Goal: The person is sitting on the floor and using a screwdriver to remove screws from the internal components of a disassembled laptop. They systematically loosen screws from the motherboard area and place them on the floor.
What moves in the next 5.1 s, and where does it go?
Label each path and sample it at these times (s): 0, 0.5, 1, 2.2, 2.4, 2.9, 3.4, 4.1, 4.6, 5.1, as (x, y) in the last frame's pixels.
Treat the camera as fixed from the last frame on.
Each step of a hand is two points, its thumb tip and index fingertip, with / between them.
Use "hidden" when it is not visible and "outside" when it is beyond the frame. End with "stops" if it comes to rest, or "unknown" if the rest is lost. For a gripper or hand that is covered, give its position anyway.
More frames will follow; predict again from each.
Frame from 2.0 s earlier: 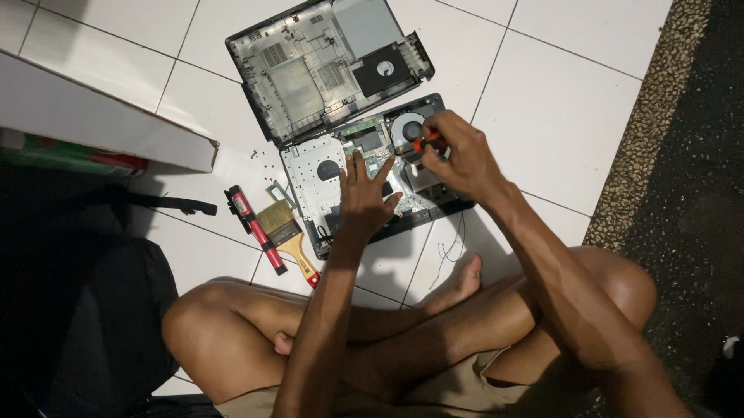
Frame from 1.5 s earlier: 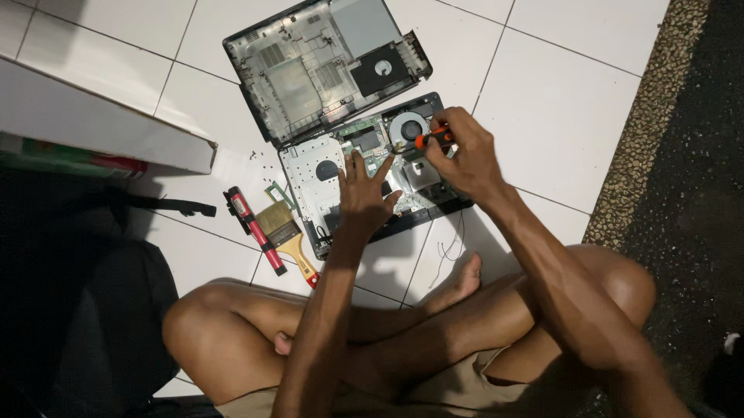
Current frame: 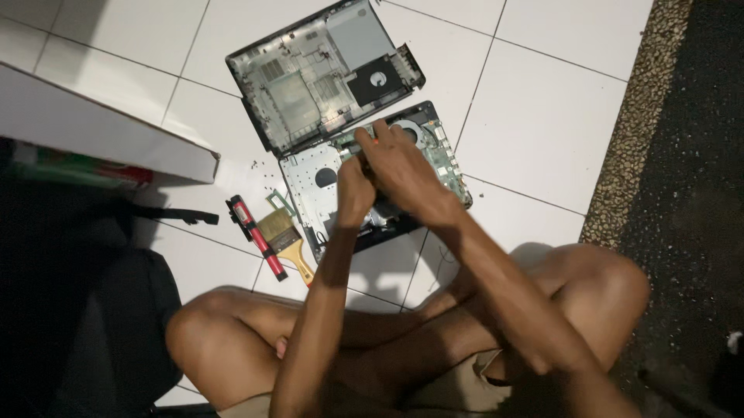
orange and black screwdriver: hidden (365, 138) (385, 129) (387, 117) (393, 124) (402, 129) (415, 133) (441, 163) (556, 130) (534, 143)
left hand: (373, 163)/(379, 158) (373, 140)/(371, 136) (396, 147)/(391, 138) (387, 135)/(396, 126) (397, 137)/(400, 124) (397, 143)/(402, 140) (384, 152)/(384, 126) (349, 200)/(356, 200) (276, 178)/(268, 170) (401, 158)/(398, 118)
right hand: (381, 164)/(358, 135) (363, 173)/(387, 130) (387, 127)/(383, 106) (397, 136)/(380, 109) (385, 135)/(393, 129) (404, 139)/(402, 135) (409, 135)/(405, 109) (450, 149)/(460, 140) (522, 155)/(535, 158) (511, 154)/(513, 153)

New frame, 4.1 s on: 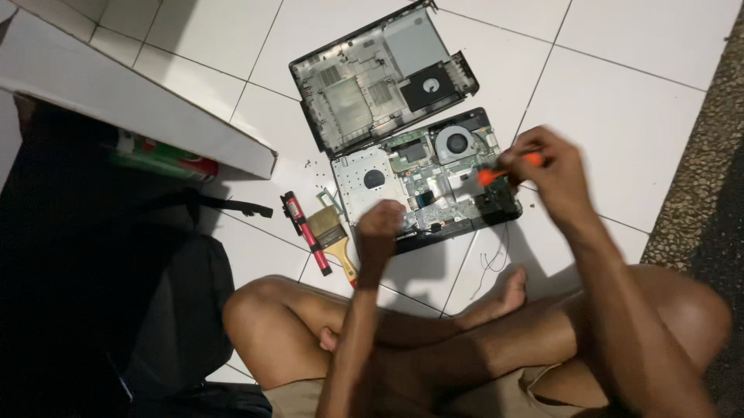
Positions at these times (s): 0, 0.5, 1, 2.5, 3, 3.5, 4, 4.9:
orange and black screwdriver: (493, 174) (619, 145) (592, 157) (553, 159) (559, 160) (553, 168) stops
left hand: (396, 206)/(402, 207) (325, 182)/(318, 174) (447, 168)/(446, 128) (475, 162)/(470, 139) (482, 159)/(478, 161) (475, 157)/(479, 158) (463, 139)/(468, 149) (450, 167)/(444, 127)
right hand: (503, 160)/(514, 151) (580, 169)/(594, 173) (566, 167)/(567, 167) (535, 169)/(542, 169) (540, 171)/(548, 176) (535, 183)/(544, 187) stops

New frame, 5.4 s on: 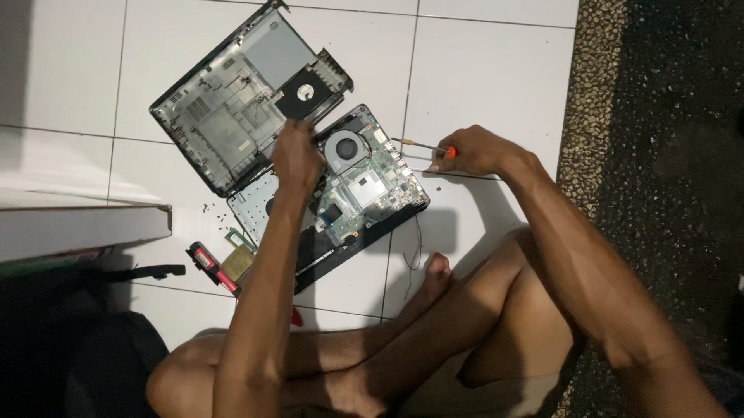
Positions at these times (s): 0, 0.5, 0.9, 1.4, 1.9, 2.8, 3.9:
orange and black screwdriver: (445, 151) (446, 152) (435, 139) (370, 110) (358, 125) (348, 137) (344, 133)
left hand: (317, 142)/(316, 133) (312, 181)/(300, 160) (318, 191)/(309, 169) (323, 224)/(304, 204) (330, 228)/(301, 207) (326, 226)/(304, 205) (303, 203)/(284, 180)
right hand: (428, 171)/(439, 169) (431, 172)/(447, 170) (445, 159)/(440, 147) (377, 112)/(382, 94) (364, 114)/(367, 104) (352, 129)/(352, 119) (347, 121)/(354, 114)

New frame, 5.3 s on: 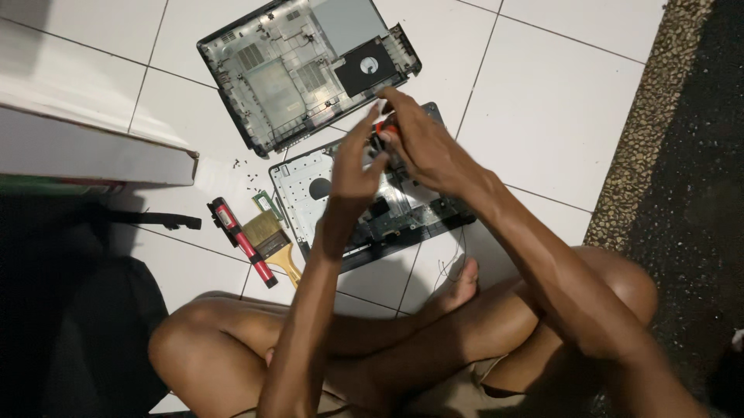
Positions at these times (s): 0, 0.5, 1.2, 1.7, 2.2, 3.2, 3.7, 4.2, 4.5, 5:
orange and black screwdriver: (385, 128) (388, 116) (388, 112) (392, 121) (408, 114) (392, 121) (390, 116) (391, 122) (391, 119) (383, 127)
laptop body with exposed motherboard: (373, 188) (373, 188) (375, 195) (374, 202) (376, 210) stops
left hand: (383, 155)/(371, 108) (412, 235)/(402, 205) (456, 227)/(461, 202) (481, 246)/(487, 216) (401, 274)/(453, 274) (384, 143)/(386, 133) (390, 140)/(391, 132) (387, 141)/(391, 138) (338, 170)/(344, 160) (336, 205)/(344, 194)
right hand: (383, 132)/(379, 95) (382, 112)/(399, 111) (416, 105)/(392, 103) (408, 129)/(392, 126) (413, 125)/(398, 109) (397, 122)/(379, 99) (375, 131)/(387, 103) (379, 136)/(385, 115) (383, 140)/(381, 121) (370, 141)/(376, 122)

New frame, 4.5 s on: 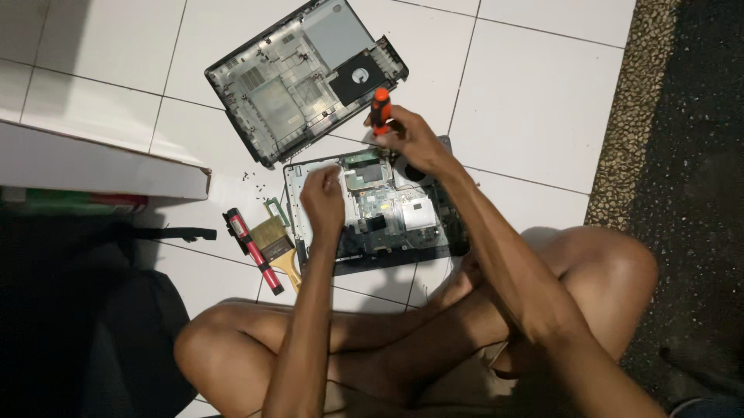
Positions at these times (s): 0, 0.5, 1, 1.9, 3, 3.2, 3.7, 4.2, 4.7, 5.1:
orange and black screwdriver: (380, 121) (374, 129) (360, 129) (381, 112) (381, 124) (374, 120) (376, 125) (392, 117) (404, 102) (402, 104)
left hand: (335, 174)/(341, 164) (337, 207)/(343, 196) (382, 136)/(370, 120) (371, 137)/(350, 118) (354, 174)/(356, 159) (355, 177)/(357, 159) (355, 181)/(357, 158) (354, 183)/(356, 159) (359, 177)/(356, 155) (353, 164)/(359, 170)
right hand: (374, 141)/(370, 123) (363, 144)/(367, 125) (368, 151)/(361, 137) (373, 131)/(376, 107) (372, 145)/(374, 122) (371, 140)/(369, 118) (372, 142)/(367, 115) (379, 138)/(381, 113) (393, 119)/(392, 96) (390, 119)/(394, 98)

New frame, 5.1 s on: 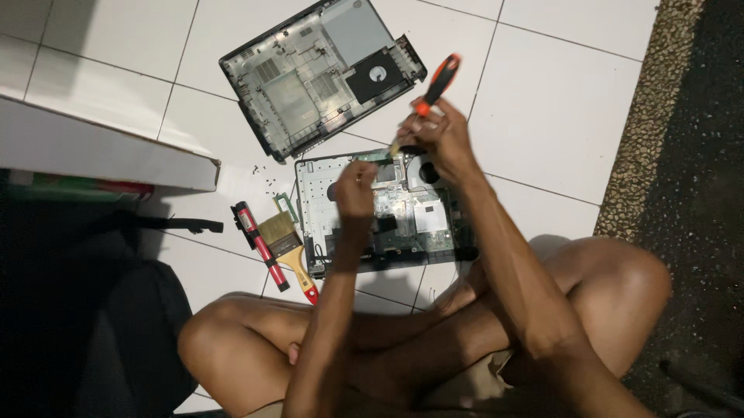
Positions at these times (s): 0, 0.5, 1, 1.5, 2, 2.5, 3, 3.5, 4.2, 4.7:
orange and black screwdriver: (423, 107) (443, 109) (390, 118) (387, 120) (391, 118) (398, 119) (398, 121) (377, 128) (351, 136) (361, 134)
left hand: (369, 165)/(374, 171) (288, 185)/(282, 183) (355, 193)/(348, 168) (356, 193)/(350, 166) (355, 194)/(349, 167) (355, 194)/(349, 167) (355, 194)/(349, 167) (359, 192)/(350, 167) (361, 151)/(365, 150) (362, 143)/(361, 142)
right hand: (410, 121)/(415, 100) (438, 101)/(437, 91) (392, 117)/(424, 71) (384, 119)/(408, 77) (387, 121)/(401, 84) (395, 124)/(411, 87) (394, 125)/(411, 89) (363, 135)/(379, 130) (374, 156)/(344, 130) (362, 154)/(364, 126)

